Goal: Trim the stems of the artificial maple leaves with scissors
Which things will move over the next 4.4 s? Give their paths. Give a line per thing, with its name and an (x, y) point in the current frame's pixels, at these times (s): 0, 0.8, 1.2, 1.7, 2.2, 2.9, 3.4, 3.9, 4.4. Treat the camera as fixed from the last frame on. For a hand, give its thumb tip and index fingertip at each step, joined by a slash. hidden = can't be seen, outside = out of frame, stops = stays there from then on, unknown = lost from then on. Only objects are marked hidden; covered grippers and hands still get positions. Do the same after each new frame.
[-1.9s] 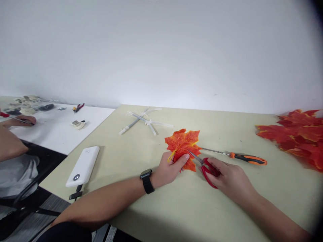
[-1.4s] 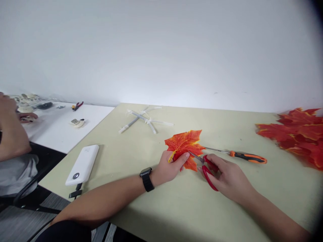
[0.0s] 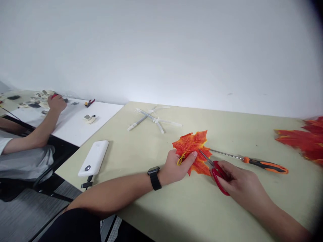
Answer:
orange artificial maple leaf bunch: (192, 149) (195, 149) (195, 149) (194, 150) (191, 148) (193, 149) (195, 150) (196, 149) (183, 137)
left hand: (197, 153)/(199, 155) (197, 155)/(198, 159) (198, 155)/(199, 157) (200, 157)/(200, 157) (198, 154)/(199, 156) (199, 156)/(197, 158) (201, 157)/(197, 160) (194, 150)/(191, 163) (185, 140)/(184, 143)
right hand: (215, 173)/(215, 173) (213, 172)/(213, 163) (212, 171)/(212, 162) (210, 170)/(212, 167) (213, 172)/(214, 173) (213, 170)/(214, 170) (215, 171)/(215, 165) stops

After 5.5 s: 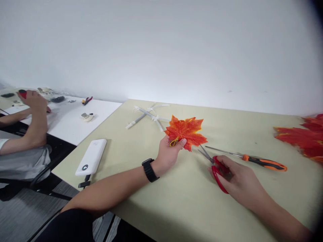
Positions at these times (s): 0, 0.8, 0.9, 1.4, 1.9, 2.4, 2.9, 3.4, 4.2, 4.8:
orange artificial maple leaf bunch: (185, 130) (193, 138) (193, 139) (195, 137) (206, 128) (232, 125) (242, 127) (210, 151) (203, 144) (208, 151)
red-handled scissors: (215, 166) (216, 168) (216, 168) (217, 165) (223, 160) (235, 159) (225, 160) (224, 159) (224, 155) (226, 157)
left hand: (189, 138)/(184, 139) (194, 146)/(191, 143) (195, 147)/(191, 144) (198, 150)/(190, 140) (205, 162)/(193, 143) (205, 169)/(209, 156) (209, 174)/(213, 149) (217, 188)/(211, 172) (205, 171)/(199, 175) (199, 160)/(194, 175)
right hand: (211, 168)/(213, 165) (211, 169)/(213, 167) (211, 169)/(214, 167) (211, 167)/(216, 170) (216, 160)/(217, 164) (233, 153)/(224, 164) (215, 164)/(216, 162) (222, 164)/(224, 158) (220, 161)/(224, 153) (220, 162)/(226, 150)

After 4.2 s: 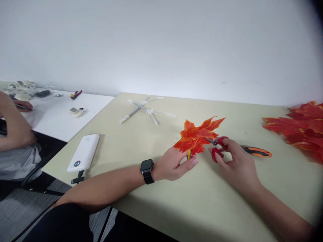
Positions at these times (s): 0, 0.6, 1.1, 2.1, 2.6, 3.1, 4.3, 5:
orange artificial maple leaf bunch: (197, 135) (201, 142) (200, 136) (194, 128) (193, 127) (194, 125) (195, 130) (189, 127)
left hand: (198, 161)/(192, 165) (192, 151)/(188, 165) (191, 147)/(188, 164) (185, 140)/(188, 155) (189, 147)/(192, 157) (192, 144)/(189, 150) (189, 147)/(179, 153) (186, 137)/(183, 140)
right hand: (213, 151)/(217, 143) (212, 152)/(218, 140) (210, 152)/(215, 142) (212, 153)/(213, 146) (213, 151)/(214, 144) (213, 151)/(214, 145) (210, 152)/(211, 148) (209, 154)/(211, 150)

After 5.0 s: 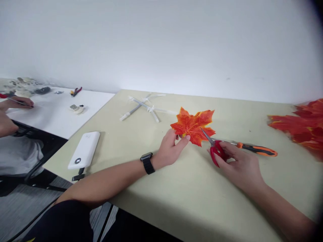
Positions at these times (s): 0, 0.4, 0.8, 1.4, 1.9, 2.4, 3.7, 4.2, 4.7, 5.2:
orange artificial maple leaf bunch: (192, 125) (197, 133) (202, 135) (200, 139) (196, 140) (196, 143) (203, 148) (210, 160) stops
red-handled scissors: (215, 147) (214, 148) (214, 157) (213, 158) (212, 154) (211, 153) (234, 145) (229, 147) stops
left hand: (188, 135)/(185, 138) (187, 139)/(189, 117) (205, 169)/(218, 149) (190, 145)/(200, 128) (195, 145)/(195, 143) (190, 147)/(191, 145) (201, 148)/(200, 149) (211, 180)/(212, 150) (202, 152)/(214, 147) (215, 170)/(212, 161)
right hand: (212, 152)/(214, 148) (212, 154)/(214, 148) (211, 154)/(211, 150) (210, 155)/(208, 149) (209, 156)/(209, 148) (209, 155)/(209, 146) (223, 147)/(220, 145) (211, 159)/(217, 149) stops

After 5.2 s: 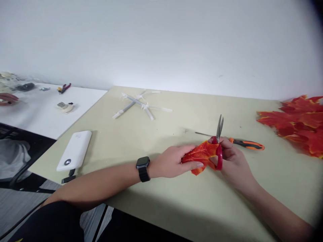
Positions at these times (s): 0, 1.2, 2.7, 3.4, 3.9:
orange artificial maple leaf bunch: (200, 155) (192, 145) (195, 146) (201, 162) (200, 156)
left hand: (206, 166)/(205, 157) (186, 138)/(200, 154) (196, 150)/(193, 145) (198, 160)/(198, 157) (198, 151)/(198, 153)
right hand: (203, 155)/(209, 147) (205, 148)/(209, 142) (203, 149)/(208, 143) (203, 155)/(209, 145) (205, 148)/(210, 141)

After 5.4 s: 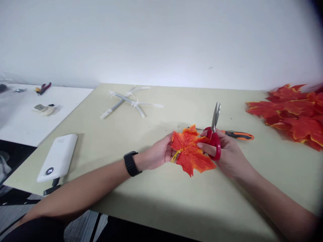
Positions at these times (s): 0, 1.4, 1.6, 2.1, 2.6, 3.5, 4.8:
orange artificial maple leaf bunch: (191, 151) (194, 162) (194, 163) (192, 162) (193, 161) (186, 172) (184, 156)
red-handled scissors: (213, 134) (210, 138) (209, 138) (207, 139) (210, 138) (201, 149) (203, 144)
left hand: (178, 131)/(186, 145) (192, 155)/(201, 162) (192, 155)/(200, 165) (196, 169)/(197, 172) (176, 131)/(201, 167) (206, 182)/(192, 182) (187, 167)/(179, 164)
right hand: (197, 146)/(202, 138) (197, 148)/(199, 142) (197, 148)/(199, 142) (194, 153)/(198, 143) (195, 151)/(199, 143) (191, 160)/(192, 152) (190, 154)/(194, 144)

